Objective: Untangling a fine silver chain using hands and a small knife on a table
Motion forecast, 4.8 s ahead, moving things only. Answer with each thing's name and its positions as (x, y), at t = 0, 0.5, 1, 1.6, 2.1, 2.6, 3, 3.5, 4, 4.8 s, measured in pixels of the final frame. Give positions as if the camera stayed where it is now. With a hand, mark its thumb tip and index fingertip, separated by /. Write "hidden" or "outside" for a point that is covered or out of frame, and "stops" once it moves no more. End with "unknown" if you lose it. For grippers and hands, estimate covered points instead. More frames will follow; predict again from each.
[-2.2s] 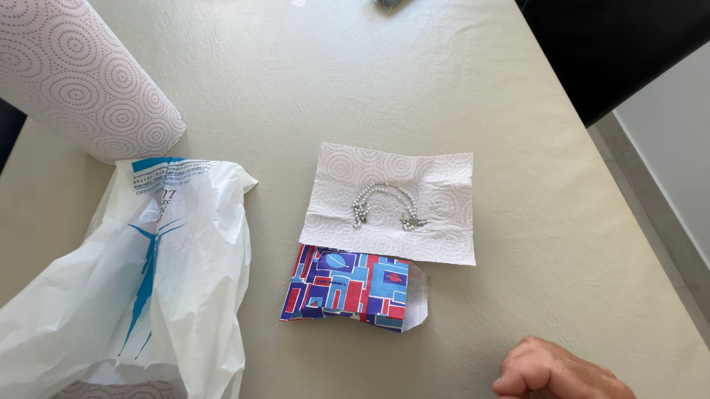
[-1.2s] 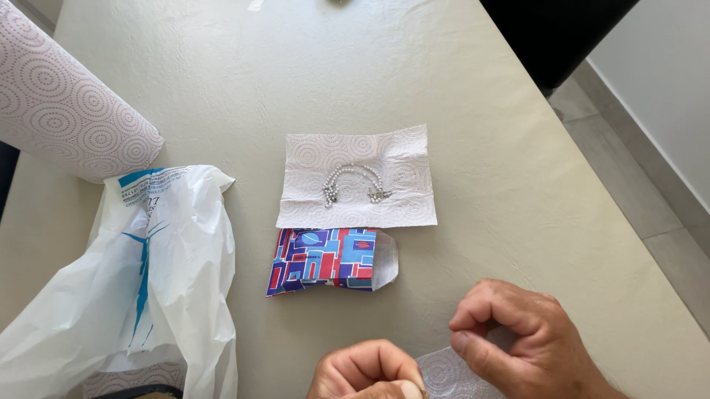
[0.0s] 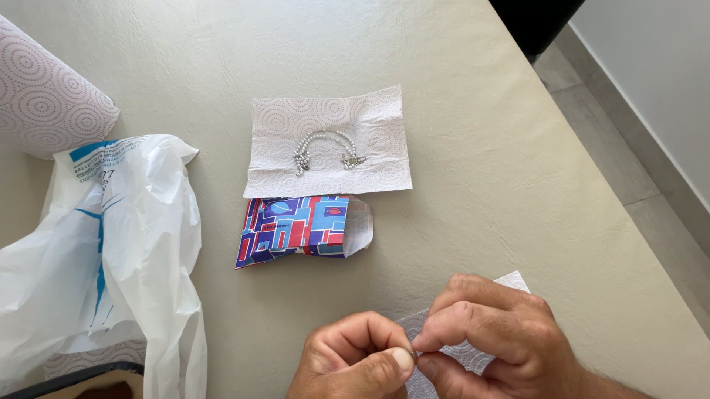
fine silver beaded chain: (415, 355) (415, 353) (417, 350) (417, 347) (402, 326) outside (431, 306) (417, 297) (424, 290) (428, 302)
left hand: (408, 356)/(402, 367) (410, 353)/(402, 365) (414, 359)/(411, 364) (414, 349)/(406, 360) (397, 326)/(402, 330) (402, 332)/(410, 334) (391, 322)/(394, 309) (366, 309)/(374, 308) (351, 303)/(337, 330) (329, 308)/(320, 334)
right hand: (411, 346)/(424, 348) (414, 353)/(424, 349) (417, 349)/(430, 346) (417, 346)/(428, 341) (408, 372)/(377, 316) (410, 356)/(396, 342) (446, 289)/(435, 276) (473, 269)/(464, 261) (520, 259)/(511, 236) (567, 245)/(548, 236)

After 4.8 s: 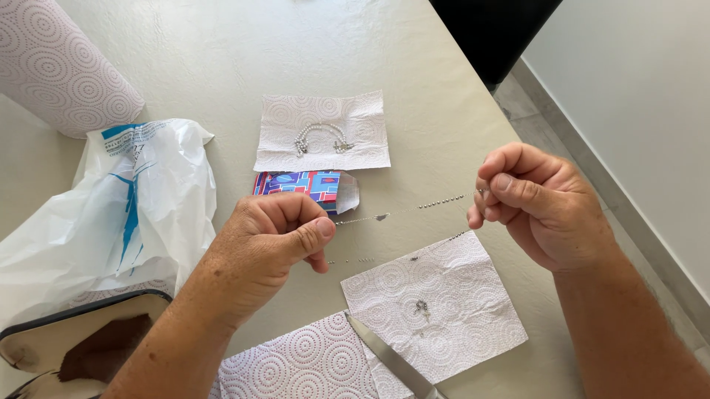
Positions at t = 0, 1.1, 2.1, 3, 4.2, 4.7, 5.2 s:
fine silver beaded chain: (402, 222) (397, 244) (390, 249) (366, 254) (370, 250) (374, 240) (373, 244)
left hand: (331, 226)/(323, 246) (341, 280)/(326, 293) (365, 270)/(358, 267) (350, 269)/(356, 281) (368, 226)/(372, 272) (371, 238)/(377, 266) (372, 256)/(369, 267)
right hand: (495, 181)/(483, 175) (464, 228)/(444, 234) (408, 247)/(402, 231) (375, 266)/(380, 268) (380, 243)/(375, 243) (374, 249)/(371, 250) (375, 256)/(371, 257)

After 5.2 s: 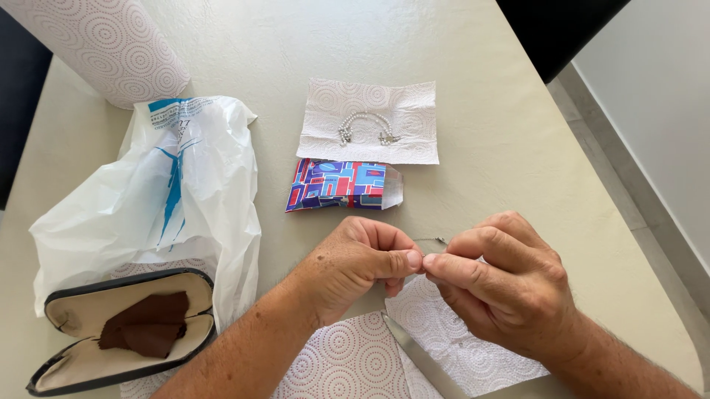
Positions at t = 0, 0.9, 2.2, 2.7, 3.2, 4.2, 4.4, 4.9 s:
fine silver beaded chain: (427, 246) (434, 255) (437, 256) (438, 258) (437, 254) (426, 254) stops
small silver pendant with link: (464, 319) (464, 319) hidden hidden hidden hidden (445, 278) (445, 278)
left hand: (422, 258)/(416, 270) (423, 274)/(423, 290) (418, 280)/(417, 302) (420, 284)/(419, 304) (421, 285)/(422, 308) (414, 293)/(421, 301) stops
right hand: (433, 260)/(430, 262) (455, 287)/(449, 270) (461, 337)/(484, 354) (455, 350)/(464, 353) (463, 306)/(475, 311) (453, 278)/(455, 289) stops

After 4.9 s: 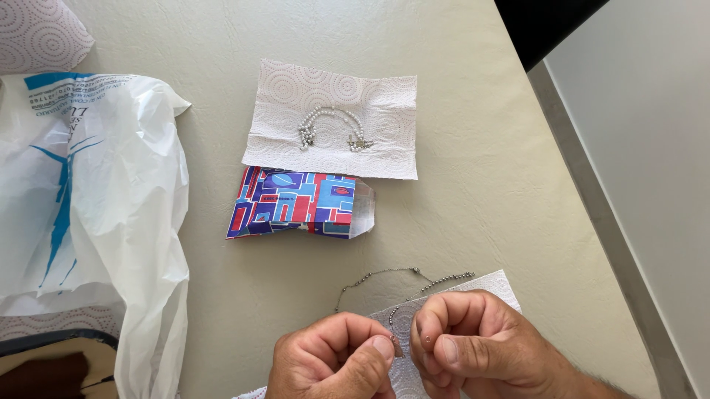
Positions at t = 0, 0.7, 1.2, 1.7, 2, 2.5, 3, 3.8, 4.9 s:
fine silver beaded chain: (404, 296) (404, 297) (406, 297) (403, 303) (405, 303) (406, 307) (406, 314) (409, 313) (406, 304)
left hand: (386, 344)/(395, 352) (387, 342)/(397, 351) (393, 348)/(402, 358) (389, 352)/(393, 367) (395, 349)/(397, 363) (397, 354)/(414, 350) (418, 355)/(419, 362) (416, 359)/(427, 363) (404, 357)/(411, 349)
right hand: (441, 349)/(433, 345) (442, 346)/(433, 344) (450, 346)/(450, 345) (437, 359)/(442, 361) (426, 361)/(435, 367) (421, 361)/(428, 366) (426, 360)/(431, 368) stops

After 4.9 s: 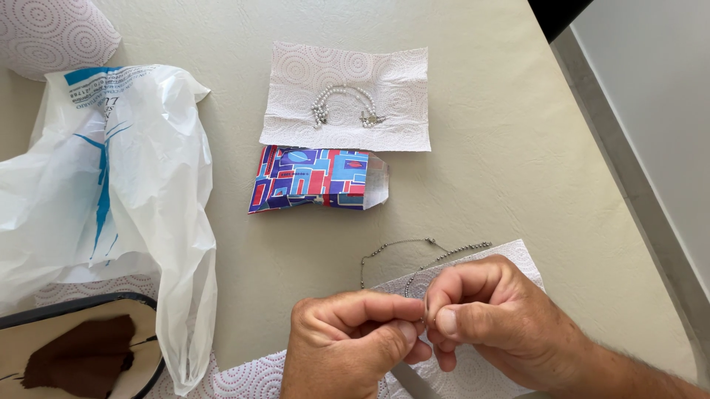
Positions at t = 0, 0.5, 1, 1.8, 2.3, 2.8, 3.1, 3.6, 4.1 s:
left hand: (416, 321)/(422, 312) (418, 336)/(409, 308) (417, 335)/(404, 310) (418, 335)/(404, 313) (420, 334)/(404, 314) (420, 335)/(405, 316) (418, 336)/(407, 320) (412, 339)/(406, 324) (411, 340)/(406, 322)
right hand: (438, 319)/(436, 330) (429, 322)/(427, 324) (425, 323)/(424, 327) (423, 324)/(420, 329) (424, 328)/(421, 329) (422, 328)/(422, 333) (421, 330)/(420, 332) (421, 329)/(423, 336) (421, 328)/(426, 336)

